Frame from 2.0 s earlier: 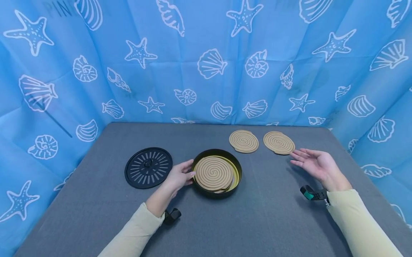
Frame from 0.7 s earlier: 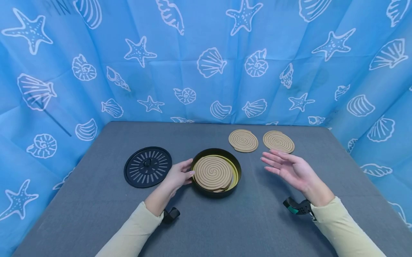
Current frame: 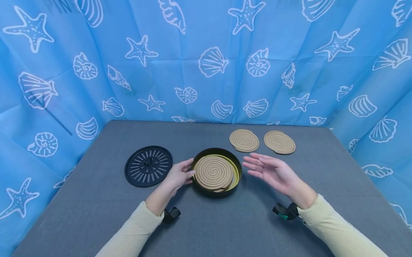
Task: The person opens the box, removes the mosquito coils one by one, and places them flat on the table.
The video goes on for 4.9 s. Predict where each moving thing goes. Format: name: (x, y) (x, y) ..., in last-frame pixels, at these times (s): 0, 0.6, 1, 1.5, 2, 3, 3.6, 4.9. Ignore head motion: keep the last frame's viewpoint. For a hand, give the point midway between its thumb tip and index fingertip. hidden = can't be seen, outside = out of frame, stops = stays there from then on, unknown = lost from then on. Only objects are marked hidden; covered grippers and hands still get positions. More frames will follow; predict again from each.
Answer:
tan spiral mosquito coil: (214, 172) (214, 172) (214, 172) (213, 172) (212, 172) (213, 172) (215, 172) (245, 157)
right hand: (257, 156) (243, 156) (239, 154) (239, 155) (238, 154) (227, 161) (231, 162) (263, 149)

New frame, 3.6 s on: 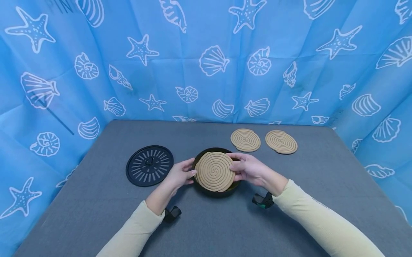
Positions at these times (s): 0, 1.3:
tan spiral mosquito coil: (216, 171) (246, 156)
right hand: (232, 161) (264, 149)

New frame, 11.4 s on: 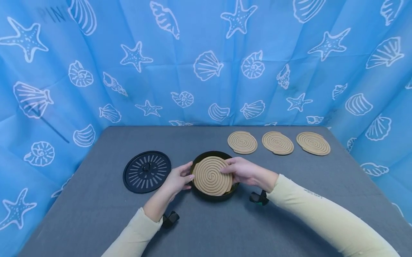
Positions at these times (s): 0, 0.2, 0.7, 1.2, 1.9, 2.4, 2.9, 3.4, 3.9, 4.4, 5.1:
tan spiral mosquito coil: (212, 176) (217, 173) (244, 165) (266, 162) (259, 175) (258, 177) stops
right hand: (222, 171) (228, 168) (254, 156) (277, 151) (267, 165) (271, 161) (270, 156) (247, 157) (234, 160) (230, 161) (231, 157)

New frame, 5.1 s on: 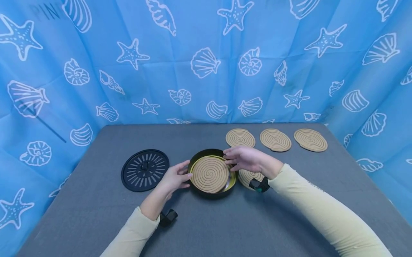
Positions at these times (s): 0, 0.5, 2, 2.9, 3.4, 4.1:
tan spiral mosquito coil: (210, 174) (209, 173) (227, 168) (264, 163) (276, 161) (287, 165)
right hand: (229, 154) (224, 157) (242, 160) (280, 149) (292, 150) (304, 153)

